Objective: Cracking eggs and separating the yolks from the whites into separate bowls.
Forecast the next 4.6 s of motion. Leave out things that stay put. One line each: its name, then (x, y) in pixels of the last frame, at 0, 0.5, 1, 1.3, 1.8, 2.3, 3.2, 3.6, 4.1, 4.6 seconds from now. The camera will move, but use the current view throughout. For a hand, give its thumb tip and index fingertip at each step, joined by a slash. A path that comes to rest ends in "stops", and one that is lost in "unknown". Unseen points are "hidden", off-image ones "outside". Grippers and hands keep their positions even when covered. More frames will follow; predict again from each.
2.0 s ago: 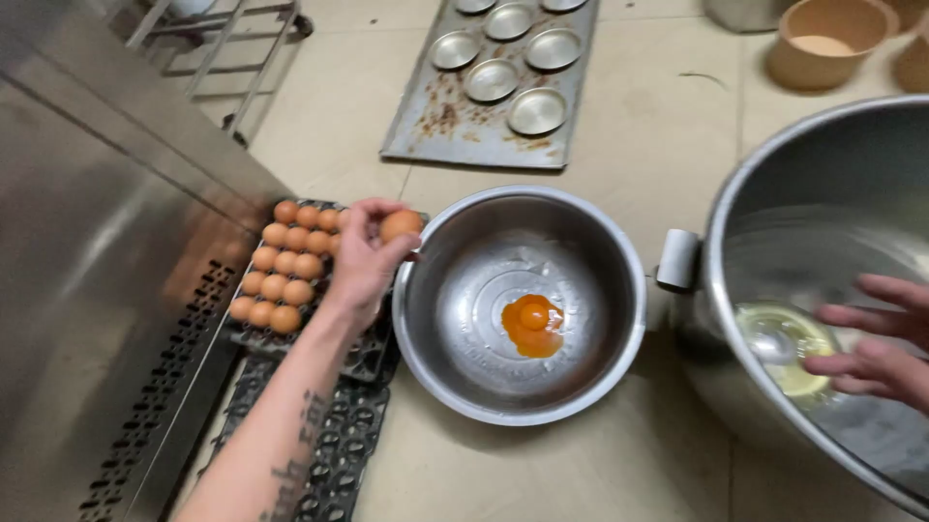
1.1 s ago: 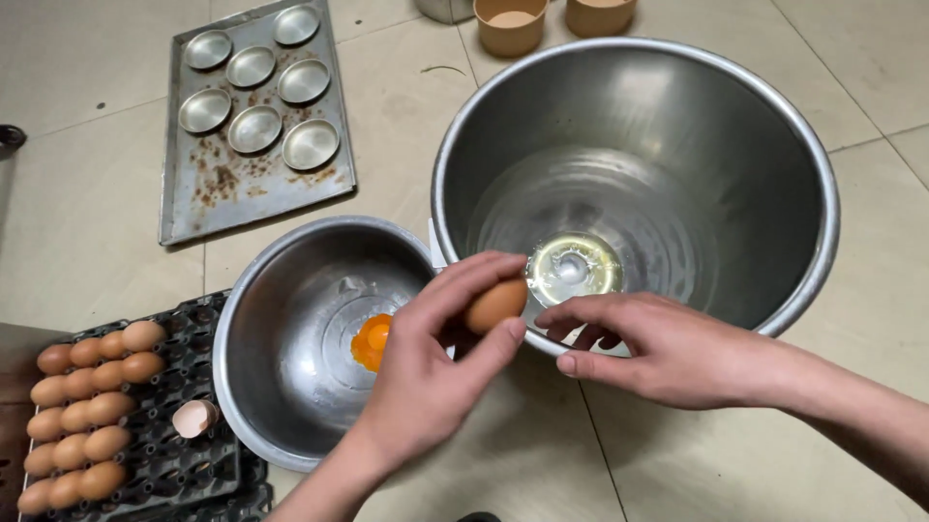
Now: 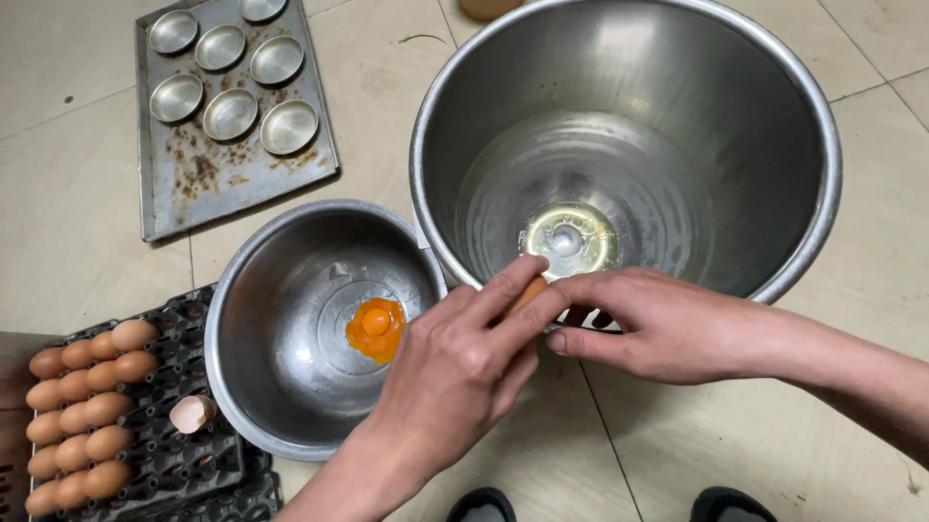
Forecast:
brown egg: (528, 294) (522, 290) (521, 287) (521, 286) (516, 286) (497, 261) (573, 209) (576, 206) (582, 193) (546, 158)
left hand: (526, 345)/(567, 289) (521, 340)/(562, 287) (524, 333)/(558, 287) (522, 337)/(558, 289) (516, 337)/(548, 293) (526, 285)/(540, 232) (573, 233)/(586, 191) (585, 230)/(575, 183) (584, 216)/(576, 174) (533, 153)/(539, 134)
right hand: (549, 345)/(528, 328) (548, 342)/(523, 327) (547, 342)/(528, 327) (547, 343)/(535, 334) (547, 343)/(533, 328) (554, 272)/(535, 229) (571, 240)/(568, 185) (577, 230)/(574, 187) (595, 214)/(591, 178) (615, 198)/(609, 136)

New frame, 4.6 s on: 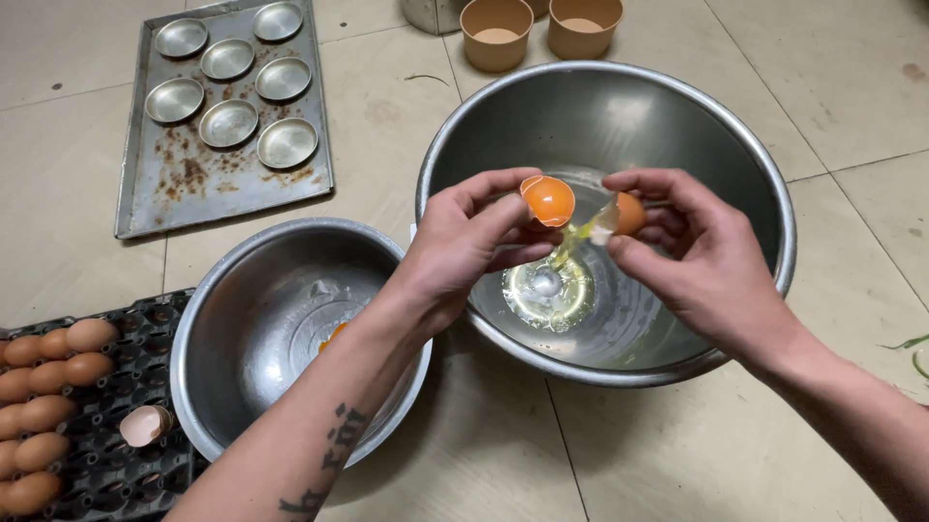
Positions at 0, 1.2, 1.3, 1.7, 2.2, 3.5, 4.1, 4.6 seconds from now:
brown egg: (549, 202) (579, 220) (579, 220) (547, 212) (524, 213) (545, 212) (537, 221) (544, 221)
eggshell half: (620, 216) (605, 217) (606, 217) (616, 225) (596, 229) (590, 233) (595, 229) (629, 214)
left hand: (540, 196)/(543, 180) (559, 247)/(579, 188) (559, 246)/(578, 190) (540, 245)/(562, 183) (533, 237)/(546, 175) (538, 245)/(560, 187) (536, 251)/(566, 195) (538, 251)/(551, 196)
right hand: (608, 244)/(606, 189) (590, 245)/(595, 190) (589, 246)/(594, 188) (598, 253)/(592, 200) (588, 256)/(597, 208) (581, 257)/(576, 202) (585, 258)/(585, 201) (602, 239)/(601, 177)

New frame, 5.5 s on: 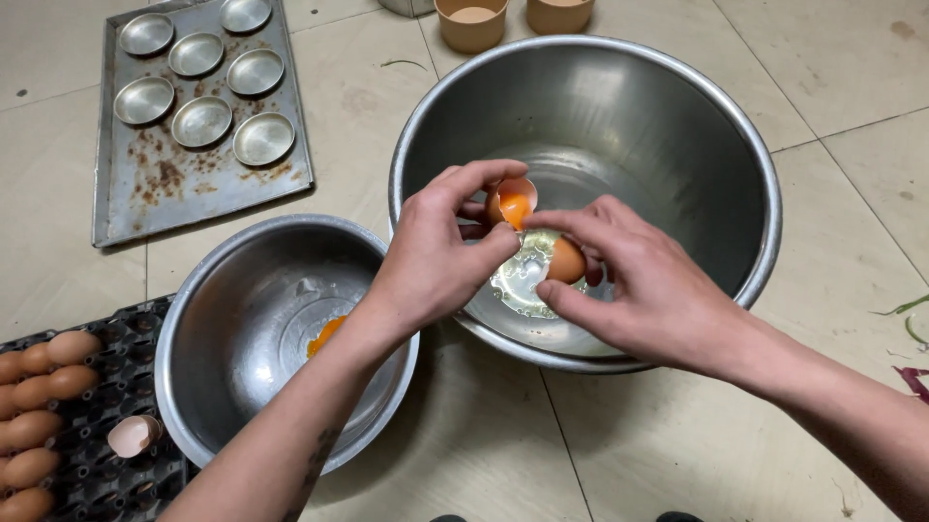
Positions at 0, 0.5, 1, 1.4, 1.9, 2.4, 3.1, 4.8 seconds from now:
brown egg: (511, 202) (504, 192) (504, 190) (504, 189) (364, 175) (292, 328) (221, 281) (137, 439)
eggshell half: (566, 260) (559, 271) (571, 251) (565, 254) (600, 217) (577, 230) (582, 228) (141, 439)
left hand: (506, 231)/(526, 172) (507, 219)/(511, 166) (500, 217)/(509, 165) (499, 214)/(507, 162) (365, 198)/(360, 142) (291, 328)/(297, 283) (238, 293)/(219, 264) (110, 422)/(79, 405)
right hand: (542, 292)/(519, 228) (541, 305)/(520, 200) (550, 281)/(557, 162) (545, 287)/(536, 171) (578, 242)/(587, 165) (555, 264)/(544, 214) (563, 267)/(553, 210) unknown

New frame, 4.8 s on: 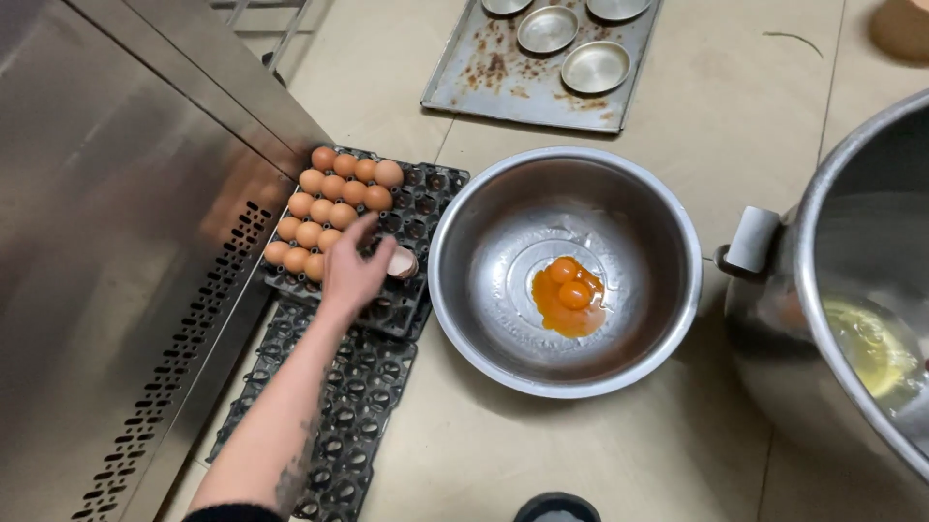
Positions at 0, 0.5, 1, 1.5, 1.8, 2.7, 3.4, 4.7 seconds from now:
brown egg: (377, 197) (377, 193) (413, 174) (790, 265) outside outside outside outside
left hand: (395, 240)/(380, 216) (389, 201)/(370, 178) (420, 178)/(403, 160) (794, 285)/(810, 226) outside (881, 455)/outside (879, 452)/outside (879, 430)/outside

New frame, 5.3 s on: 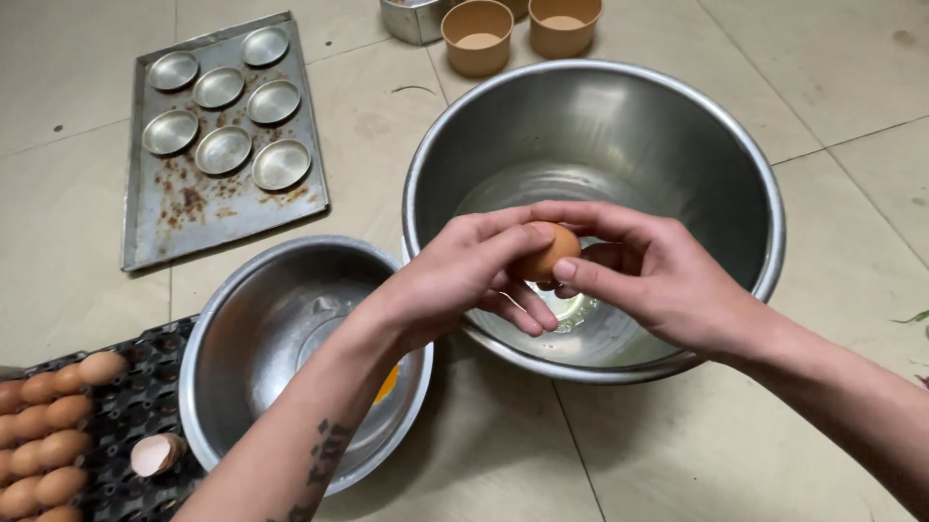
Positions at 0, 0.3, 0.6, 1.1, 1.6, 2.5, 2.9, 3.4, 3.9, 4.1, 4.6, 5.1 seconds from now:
brown egg: (546, 251) (558, 240) (553, 245) (552, 245) (551, 248) (559, 243) (559, 216) (530, 213) (527, 185) (529, 197) (533, 223) (523, 215)
eggshell half: hidden hidden hidden hidden hidden hidden (596, 205) (570, 221) (560, 226) (569, 222) (574, 218) (598, 218)
left hand: (547, 232)/(570, 212) (554, 257)/(562, 216) (556, 266)/(561, 227) (555, 267)/(555, 227) (561, 265)/(549, 241) (565, 259)/(555, 235) (543, 224)/(534, 207) (528, 219)/(522, 195) (517, 209)/(530, 165) (466, 199)/(492, 146) (538, 238)/(545, 195) (523, 229)/(529, 184)
right hand: (558, 269)/(531, 214) (561, 268)/(550, 216) (556, 272)/(545, 225) (561, 269)/(550, 223) (556, 269)/(545, 231) (569, 262)/(553, 224) (595, 227)/(574, 176) (569, 246)/(559, 197) (567, 254)/(567, 198) (575, 250)/(574, 192) (573, 246)/(562, 187) (580, 245)/(572, 193)

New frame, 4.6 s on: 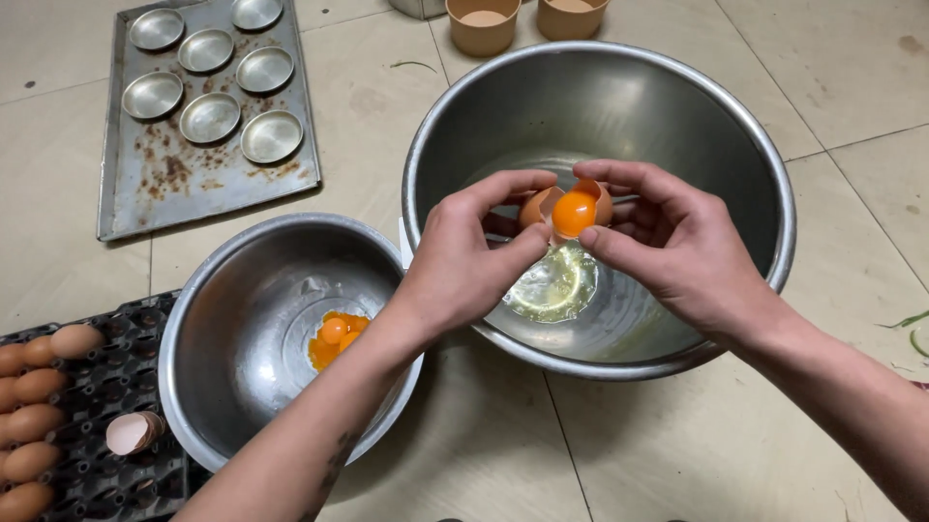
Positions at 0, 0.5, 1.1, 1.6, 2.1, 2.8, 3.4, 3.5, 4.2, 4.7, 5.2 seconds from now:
brown egg: (543, 210) (533, 201) (499, 186) (548, 210) (528, 202) (516, 190) (509, 188) (508, 187) (303, 220) (263, 300) (335, 221)
eggshell half: (586, 207) (611, 208) (579, 218) (597, 205) (602, 223) (575, 258) (601, 230) (597, 232) (586, 232) (580, 238) (554, 240)
left hand: (548, 227)/(557, 181) (533, 216)/(542, 169) (506, 201)/(518, 153) (545, 226)/(552, 179) (527, 213)/(539, 166) (516, 194)/(516, 159) (508, 188)/(509, 157) (508, 187)/(509, 155) (297, 225)/(295, 192) (281, 307)/(268, 270) (356, 246)/(331, 198)
right hand: (584, 236)/(575, 174) (590, 236)/(585, 181) (581, 246)/(575, 192) (579, 237)/(571, 173) (583, 251)/(564, 167) (563, 291)/(529, 202) (579, 258)/(580, 153) (578, 257)/(574, 157) (596, 259)/(578, 201) (591, 264)/(573, 210) (568, 274)/(551, 212)

